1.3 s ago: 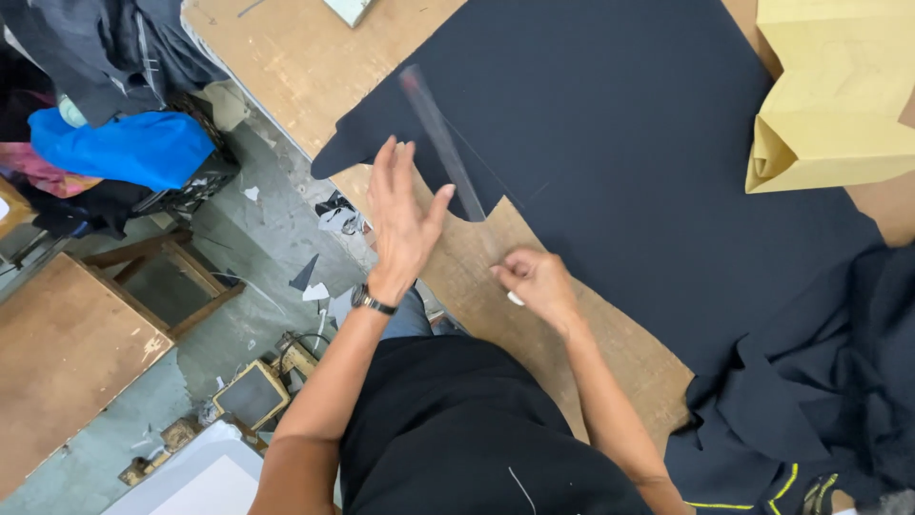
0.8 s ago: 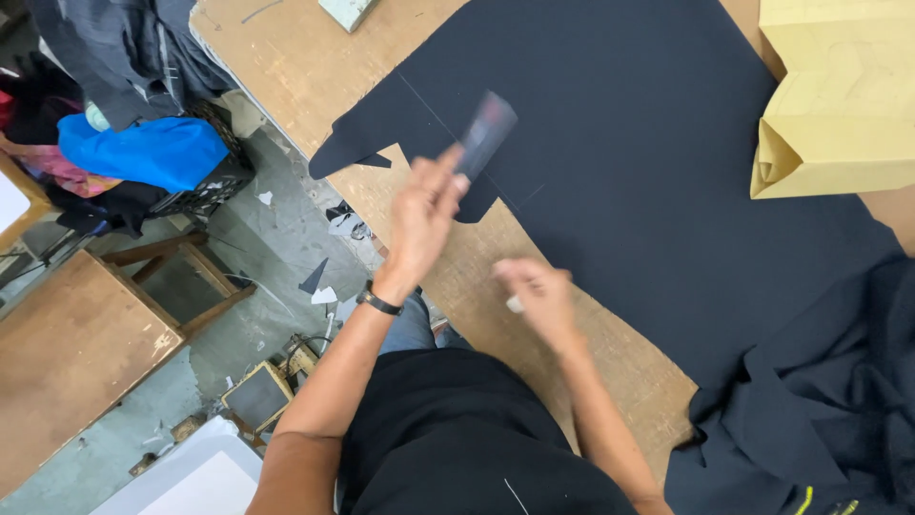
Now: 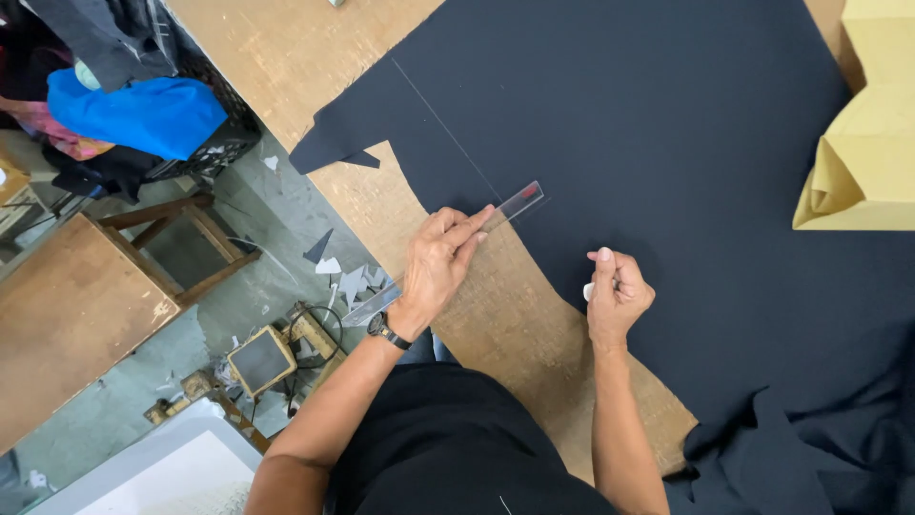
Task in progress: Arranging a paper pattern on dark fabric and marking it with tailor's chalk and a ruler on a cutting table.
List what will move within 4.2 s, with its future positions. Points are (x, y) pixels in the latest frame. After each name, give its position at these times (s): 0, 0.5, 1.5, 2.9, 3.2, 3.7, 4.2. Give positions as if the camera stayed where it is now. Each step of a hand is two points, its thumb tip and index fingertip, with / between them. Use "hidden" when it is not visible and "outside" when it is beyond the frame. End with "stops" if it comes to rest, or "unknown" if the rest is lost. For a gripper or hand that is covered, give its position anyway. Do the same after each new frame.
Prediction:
white tailor's chalk: (589, 292) (587, 293) (587, 291) (583, 290) (595, 275) (558, 186) (550, 187)
right hand: (605, 247)/(589, 256) (603, 250)/(587, 260) (602, 251)/(588, 259) (598, 252)/(587, 263) (606, 244)/(597, 243) (560, 185)/(561, 172) (554, 192)/(553, 178)

